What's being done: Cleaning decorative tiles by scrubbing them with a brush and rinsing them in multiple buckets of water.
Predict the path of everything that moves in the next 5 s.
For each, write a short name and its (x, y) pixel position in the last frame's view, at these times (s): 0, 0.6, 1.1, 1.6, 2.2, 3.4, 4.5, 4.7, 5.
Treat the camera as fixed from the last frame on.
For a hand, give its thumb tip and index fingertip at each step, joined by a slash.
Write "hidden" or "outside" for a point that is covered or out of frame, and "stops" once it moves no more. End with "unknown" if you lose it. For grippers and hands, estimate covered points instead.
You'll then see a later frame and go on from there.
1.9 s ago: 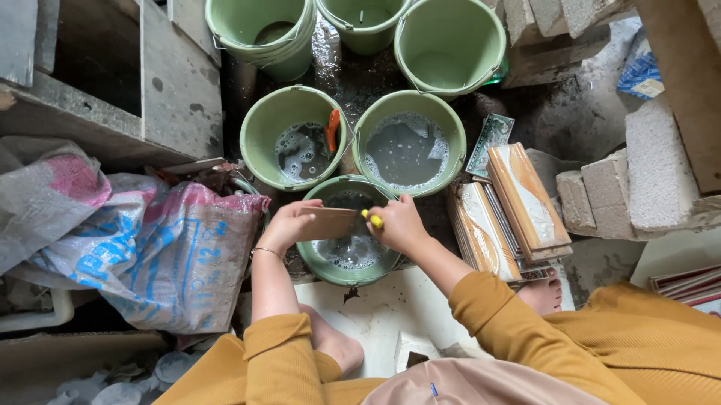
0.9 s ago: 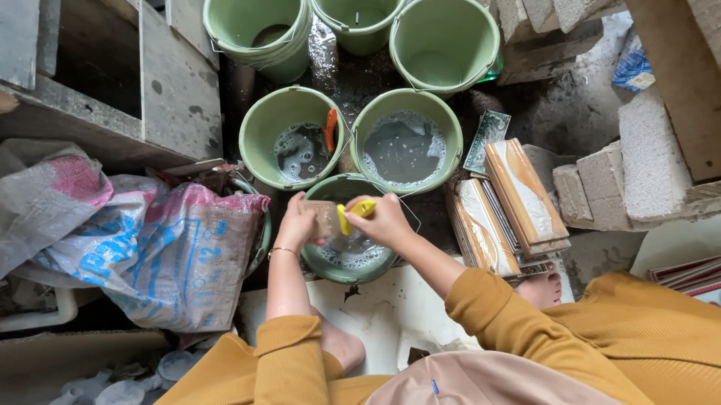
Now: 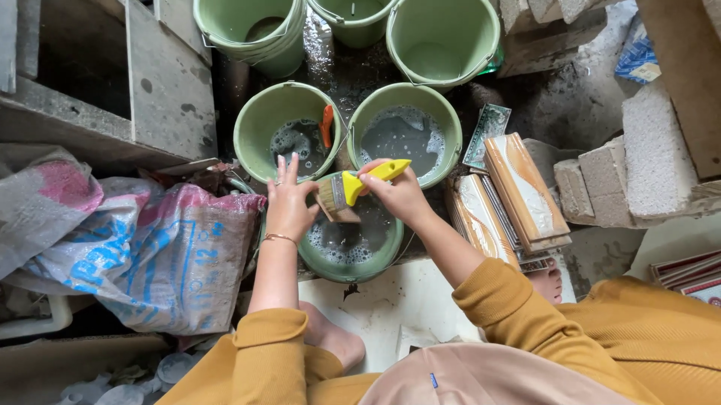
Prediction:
red and white patterned tile: (337, 210) (339, 200) (327, 192) (324, 192) (295, 173) (343, 179) stops
yellow-handled paintbrush: (358, 183) (387, 169) (373, 176) (341, 180) (370, 171) (376, 151) (418, 146) (364, 183) (403, 146)
left hand: (316, 208)/(318, 191) (336, 211)/(327, 204) (296, 191)/(300, 186) (282, 171)/(292, 175) (229, 168)/(248, 175) (301, 208)/(311, 204) (316, 202)/(312, 202) (316, 201)/(312, 200) (308, 204)/(311, 200)
right hand: (361, 177)/(356, 172) (397, 160)/(396, 157) (384, 169)/(382, 164) (350, 181)/(346, 174) (377, 168)/(374, 164) (377, 155)/(380, 145) (419, 148)/(421, 140) (362, 189)/(358, 185) (405, 150)/(403, 145)

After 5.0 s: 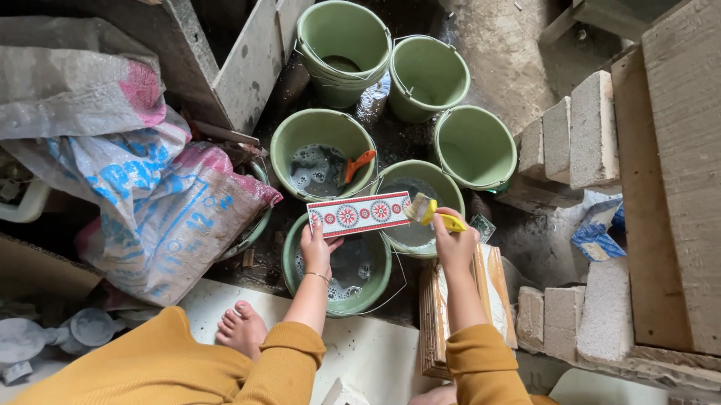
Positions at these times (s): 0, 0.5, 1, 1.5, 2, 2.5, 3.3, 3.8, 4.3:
yellow-handled paintbrush: (435, 214) (380, 217) (368, 226) (343, 239) (438, 213) (401, 217) (412, 224) (427, 202) (405, 209)
left hand: (316, 222)/(317, 220) (314, 221)/(315, 221) (318, 222)/(315, 220) (319, 224)/(318, 221) (320, 223)/(316, 221) (320, 219)/(317, 217) (351, 242)/(332, 212) (356, 201)/(347, 199) (315, 201)/(328, 198)
right hand: (435, 218)/(435, 213) (378, 225)/(377, 220) (365, 231)/(364, 226) (343, 249)/(340, 241) (434, 221)/(435, 214) (400, 230)/(394, 219) (409, 232)/(408, 224) (425, 214)/(423, 207) (399, 218)/(398, 211)

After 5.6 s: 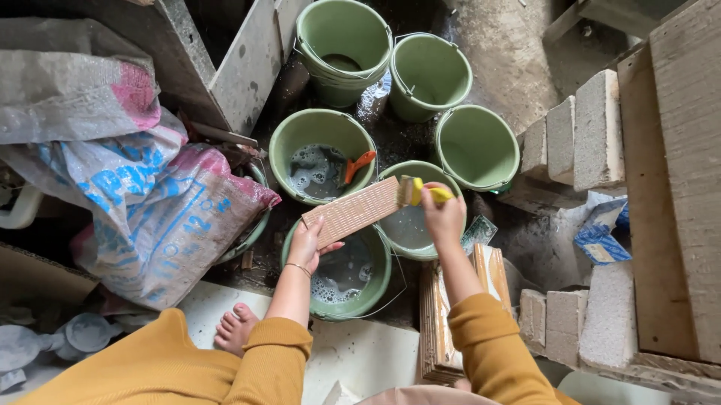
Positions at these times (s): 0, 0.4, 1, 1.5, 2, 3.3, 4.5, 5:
red and white patterned tile: (351, 213) (351, 213) (354, 212) (339, 223) (325, 243) (406, 179) (391, 186) (446, 195)
yellow-handled paintbrush: (424, 192) (388, 192) (346, 240) (370, 260) (369, 246) (349, 285) (317, 243) (317, 243)
left hand: (321, 214)/(318, 212) (324, 216)/(321, 213) (318, 221)/(318, 212) (340, 196)/(337, 188) (331, 214)/(329, 223) (411, 161)/(417, 152) (397, 177)/(387, 176) (424, 186)/(418, 183)
right hand: (422, 190)/(423, 189) (384, 192)/(386, 189) (348, 257)/(343, 246) (369, 261)/(370, 257) (378, 240)/(377, 236) (358, 305)/(352, 288) (418, 184)/(409, 182) (446, 192)/(457, 174)

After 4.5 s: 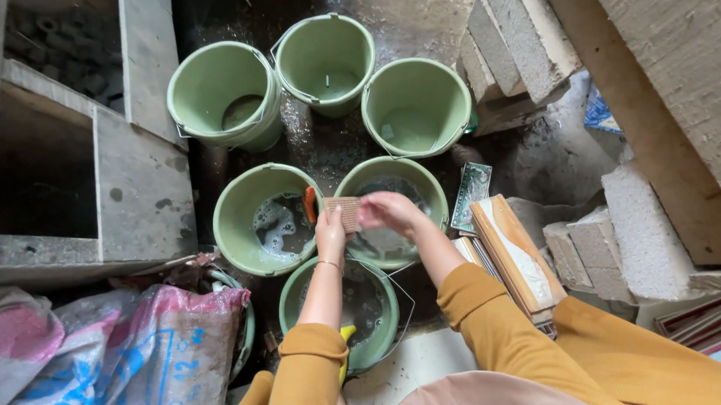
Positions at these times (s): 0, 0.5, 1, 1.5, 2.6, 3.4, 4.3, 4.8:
red and white patterned tile: (342, 214) (395, 198) (404, 172) (364, 211) (354, 220) (359, 215) (348, 214) (372, 205)
small grey scouring pad: hidden hidden hidden hidden hidden (349, 299) (354, 216) hidden
left hand: (340, 205)/(334, 204) (372, 197)/(369, 192) (352, 184)/(356, 184) (353, 214)/(352, 211) (348, 226)/(348, 224) (350, 222)/(347, 212) (342, 216)/(341, 207) (314, 220)/(328, 207)
right hand: (366, 199)/(357, 200) (393, 196)/(395, 169) (426, 178)/(420, 172) (345, 317)/(346, 310) (359, 337)/(368, 340) (351, 302)/(353, 296) (383, 213)/(376, 206) (358, 207)/(353, 190)

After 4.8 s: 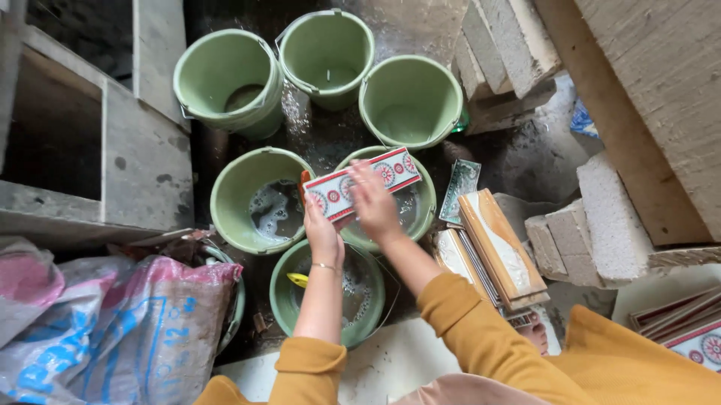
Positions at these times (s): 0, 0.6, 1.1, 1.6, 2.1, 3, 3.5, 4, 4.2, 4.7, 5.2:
red and white patterned tile: (363, 185) (383, 185) (366, 178) (374, 188) (362, 195) (332, 203) (356, 199) (366, 197) (368, 196) (346, 199) (363, 198)
small grey scouring pad: hidden hidden hidden hidden (435, 167) (360, 212) (362, 186) (422, 167) (404, 181) (331, 236) (341, 192)
left hand: (307, 194)/(321, 185) (322, 203)/(343, 191) (309, 199)/(328, 187) (309, 209)/(331, 196) (318, 204)/(314, 193) (315, 201)/(310, 195) (319, 202)/(325, 197) (307, 200)/(323, 194) (300, 200)/(314, 198) (320, 185)/(355, 182) (322, 199)/(352, 182)
right hand: (350, 187)/(345, 170) (397, 160)/(397, 146) (413, 153)/(411, 139) (359, 175)/(346, 166) (415, 161)/(425, 162) (361, 205)/(359, 198) (359, 194)/(355, 174) (419, 176)/(422, 156) (424, 170)/(425, 167) (335, 256)/(322, 230) (347, 187)/(335, 185)

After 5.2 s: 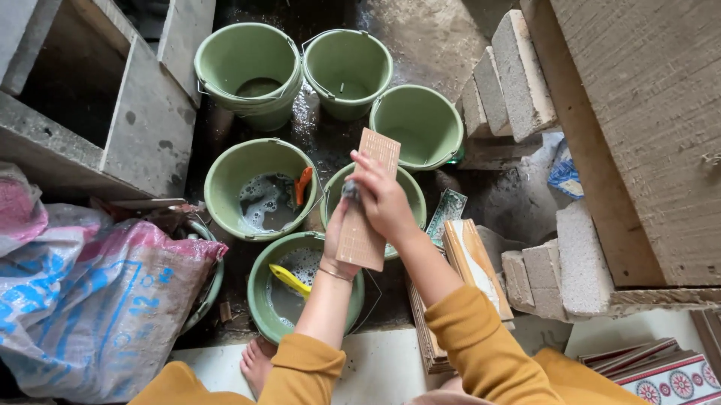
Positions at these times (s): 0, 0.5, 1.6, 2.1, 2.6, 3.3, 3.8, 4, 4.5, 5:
red and white patterned tile: (368, 199) (356, 191) (369, 205) (335, 193) (336, 200) (368, 217) (354, 205) (349, 196) (335, 175) (355, 187)
small grey scouring pad: (350, 189) (340, 214) (358, 164) (337, 264) (375, 238) (364, 171) (379, 200) (386, 212) (401, 241) (373, 220)
left hand: (330, 192)/(361, 183) (334, 186)/(360, 187) (349, 202)/(379, 205) (318, 194)/(347, 187) (324, 203)/(331, 193) (354, 210)/(372, 203) (337, 195)/(359, 207) (324, 198)/(355, 190) (338, 187)/(323, 167) (374, 200)/(353, 170)
right hand: (358, 185)/(347, 181) (351, 213)/(343, 209) (368, 167)/(362, 161) (347, 268)/(340, 267) (378, 243)/(377, 242) (362, 168)/(356, 155) (347, 241)/(336, 228) (349, 265)/(336, 252) (399, 232)/(395, 225) (381, 234)/(372, 212)

